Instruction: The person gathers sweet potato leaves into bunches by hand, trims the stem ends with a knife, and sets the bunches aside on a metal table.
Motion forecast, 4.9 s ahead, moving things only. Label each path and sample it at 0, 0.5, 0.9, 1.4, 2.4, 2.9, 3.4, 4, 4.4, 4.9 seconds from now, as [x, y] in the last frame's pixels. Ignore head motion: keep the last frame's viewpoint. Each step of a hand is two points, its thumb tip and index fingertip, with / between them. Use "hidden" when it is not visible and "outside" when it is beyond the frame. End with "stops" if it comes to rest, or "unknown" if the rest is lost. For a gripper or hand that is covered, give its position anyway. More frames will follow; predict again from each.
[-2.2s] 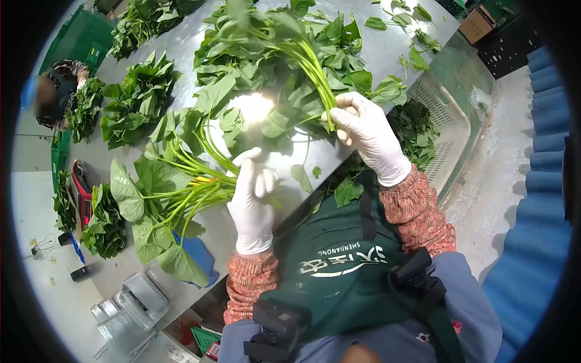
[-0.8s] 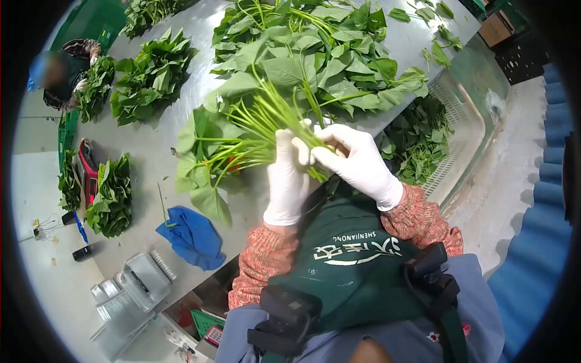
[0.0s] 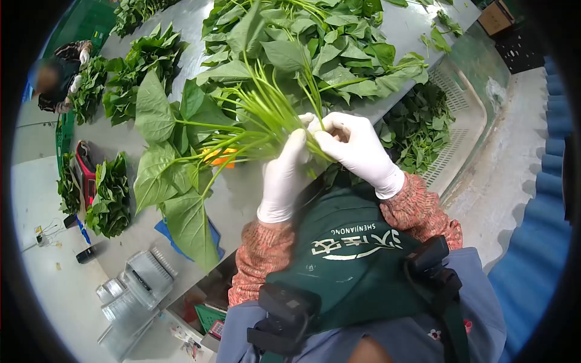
bunch of sweet potato leaves: [238, 127] [240, 126] [217, 128] [203, 139] [212, 137] [159, 150] [151, 152] [184, 142] [203, 120] [186, 133]
left hand: [301, 132]/[307, 117] [301, 133]/[303, 126] [288, 132]/[287, 126] [256, 128]/[270, 117] [276, 138]/[288, 120] [223, 139]/[225, 121] [206, 146]/[212, 142] [269, 143]/[271, 140] [259, 135]/[265, 131] [239, 132]/[245, 120]
right hand: [316, 136]/[317, 139] [325, 134]/[325, 130] [336, 130]/[336, 132] [317, 126]/[321, 110] [293, 151]/[289, 137] [361, 45]/[353, 35] outside [252, 99]/[233, 93] [278, 128]/[270, 125] [304, 149]/[297, 107]

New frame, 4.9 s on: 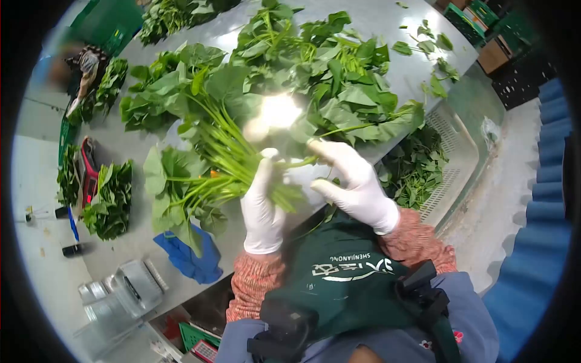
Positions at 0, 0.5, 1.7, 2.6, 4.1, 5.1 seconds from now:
bunch of sweet potato leaves: [213, 154] [210, 147] [171, 166] [173, 181] [207, 171] [207, 160]
left hand: [261, 161]/[268, 152] [247, 174]/[252, 168] [222, 177]/[237, 149] [222, 173]/[227, 176] [274, 175]/[282, 165] [227, 196]/[238, 199]
right hand: [316, 182]/[315, 146] [315, 188]/[307, 175] [320, 44]/[331, 19] [349, 154]/[345, 150] [330, 154]/[320, 153] [345, 120]/[339, 114]

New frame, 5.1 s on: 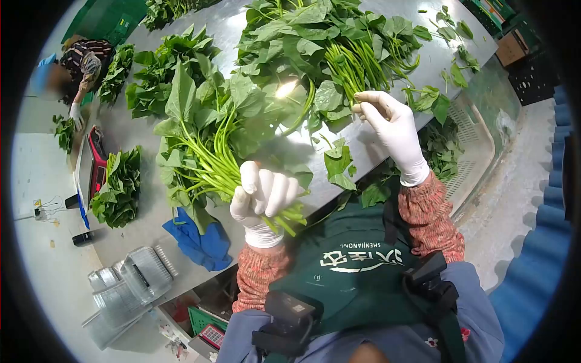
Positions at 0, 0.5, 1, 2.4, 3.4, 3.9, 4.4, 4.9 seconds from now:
bunch of sweet potato leaves: [213, 150] [228, 154] [237, 151] [195, 164] [189, 162] [202, 173] [238, 158] [225, 163]
left hand: [235, 189]/[247, 192] [251, 203]/[265, 206] [272, 202]/[281, 204] [275, 169]/[277, 179] [260, 163]/[264, 174] [276, 163]/[279, 165] [294, 177]/[299, 163] [300, 167]/[305, 171]
right hand: [365, 106]/[357, 98] [277, 152]/[268, 140] [285, 141]/[282, 133] [357, 94]/[364, 87] [371, 81]/[352, 88] [319, 155]/[337, 157] [310, 179]/[317, 186] [370, 122]/[360, 133]

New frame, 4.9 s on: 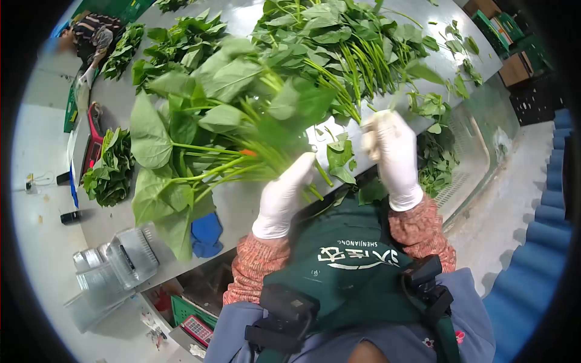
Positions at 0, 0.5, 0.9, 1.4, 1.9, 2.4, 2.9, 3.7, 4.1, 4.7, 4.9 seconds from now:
bunch of sweet potato leaves: [231, 141] [255, 129] [267, 125] [209, 141] [172, 162] [209, 143] [210, 144] [206, 153] [209, 151] [232, 144] [227, 140]
left hand: [306, 153]/[310, 157] [329, 173]/[329, 160] [328, 170]/[329, 157] [247, 145]/[254, 150] [259, 160]/[254, 145] [281, 143]/[283, 138] [285, 148]/[287, 140] [268, 147]/[266, 141] [276, 147]/[276, 141] [303, 155]/[304, 146] [292, 153]/[294, 145]
right hand: [379, 115]/[368, 125] [329, 157]/[334, 155] [330, 161]/[334, 160] [423, 137]/[399, 129] [348, 101]/[351, 95] [356, 105]/[350, 98] [349, 128]/[347, 122] [334, 126]/[345, 122] [344, 125]/[336, 121] [391, 111]/[379, 106] [420, 105]/[392, 95]

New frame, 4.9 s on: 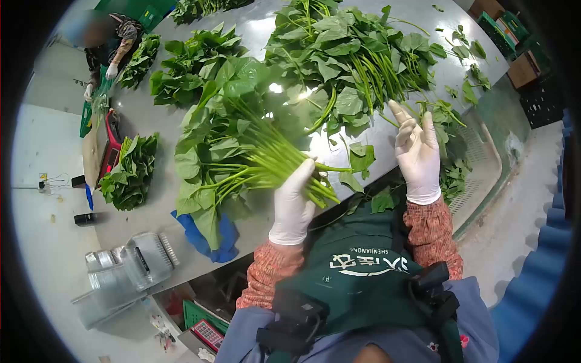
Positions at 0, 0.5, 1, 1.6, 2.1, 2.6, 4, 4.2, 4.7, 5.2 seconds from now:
bunch of sweet potato leaves: [245, 150] [251, 153] [249, 157] [252, 147] [234, 141] [244, 144] [242, 139] [248, 136] [244, 144] [246, 149]
left hand: [307, 162]/[308, 155] [312, 166]/[318, 155] [318, 168]/[321, 159] [320, 176]/[320, 167] [294, 156]/[297, 163] [314, 162]/[321, 147] [303, 158]/[305, 152] [308, 155]/[310, 154] [308, 158]/[309, 157] [311, 157]/[314, 150]
right hand: [427, 114]/[401, 104] [343, 177]/[341, 171] [340, 178]/[334, 178] [314, 176]/[304, 159] [372, 111]/[375, 105] [338, 180]/[329, 164] [383, 96]/[385, 90] [392, 96]/[387, 89] [401, 92]/[401, 85] [336, 150]/[336, 140]

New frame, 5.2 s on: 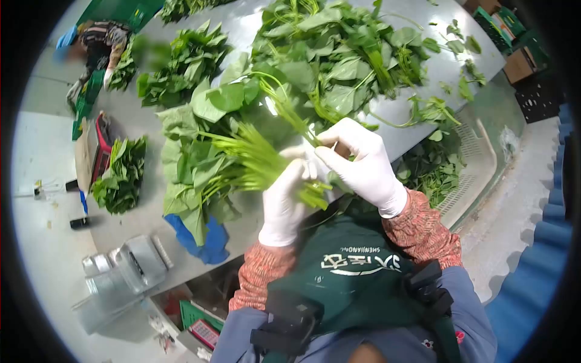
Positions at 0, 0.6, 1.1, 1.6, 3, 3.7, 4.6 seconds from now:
bunch of sweet potato leaves: [229, 154] [224, 153] [247, 139] [207, 150] [242, 142] [192, 164] [249, 143]
left hand: [296, 161]/[300, 153] [295, 168]/[296, 163] [308, 176]/[311, 163] [276, 170]/[277, 159] [274, 184]/[266, 175] [247, 174]/[246, 174] [296, 170]/[304, 163]
right hand: [321, 154]/[322, 143] [354, 147]/[348, 148] [318, 189]/[326, 187] [416, 131]/[407, 134] [313, 207]/[308, 193] [361, 137]/[363, 128] [316, 180]/[324, 190]

